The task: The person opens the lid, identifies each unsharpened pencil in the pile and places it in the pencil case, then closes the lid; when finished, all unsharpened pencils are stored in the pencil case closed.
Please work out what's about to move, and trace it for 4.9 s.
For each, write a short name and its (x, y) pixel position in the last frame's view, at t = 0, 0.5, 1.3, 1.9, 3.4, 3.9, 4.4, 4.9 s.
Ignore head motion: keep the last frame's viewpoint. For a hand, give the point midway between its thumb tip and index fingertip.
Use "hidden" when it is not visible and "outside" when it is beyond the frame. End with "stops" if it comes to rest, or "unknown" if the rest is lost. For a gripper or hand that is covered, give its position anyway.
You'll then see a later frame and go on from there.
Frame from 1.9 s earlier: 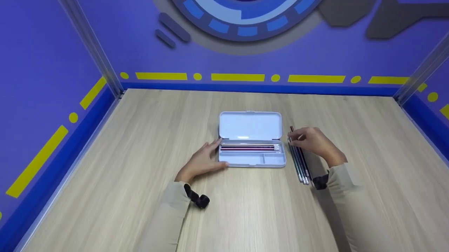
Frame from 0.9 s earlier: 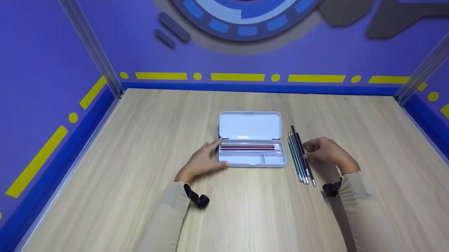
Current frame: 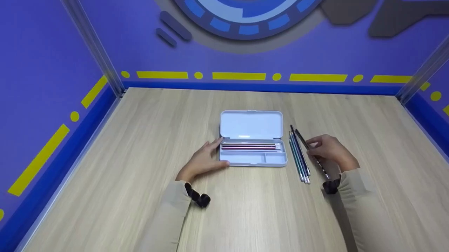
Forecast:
black-and-white striped unsharpened pencil: (313, 154) (312, 146) (297, 136) (279, 134) (251, 145) stops
right hand: (309, 150) (310, 144) (296, 137) (278, 136) (256, 141) (260, 142) (276, 142) (295, 144)

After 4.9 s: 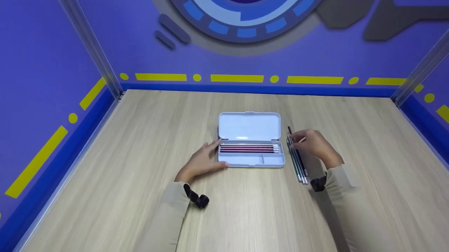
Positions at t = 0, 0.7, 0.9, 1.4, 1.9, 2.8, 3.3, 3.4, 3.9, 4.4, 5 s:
dark blue unsharpened pencil: (298, 152) (298, 151) (299, 151) (305, 148) (304, 146) (288, 129) (275, 130) (273, 131) (260, 136) (253, 139) (250, 142)
right hand: (293, 145) (300, 151) (301, 151) (305, 150) (305, 149) (293, 135) (279, 135) (276, 135) (265, 139) (257, 143) (257, 145)

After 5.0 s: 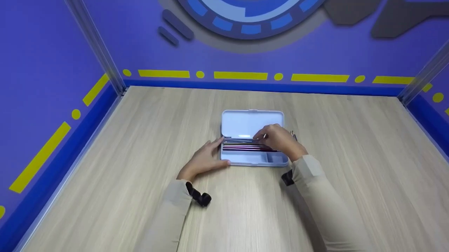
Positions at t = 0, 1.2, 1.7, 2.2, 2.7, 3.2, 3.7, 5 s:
white plastic pencil case with hinged lid: (254, 139) (254, 139) (254, 139) (254, 139) (254, 139) (254, 139) (255, 141) (254, 149)
right hand: (260, 143) (266, 125) (263, 118) (259, 118) (259, 119) (261, 121) (263, 125) (265, 147)

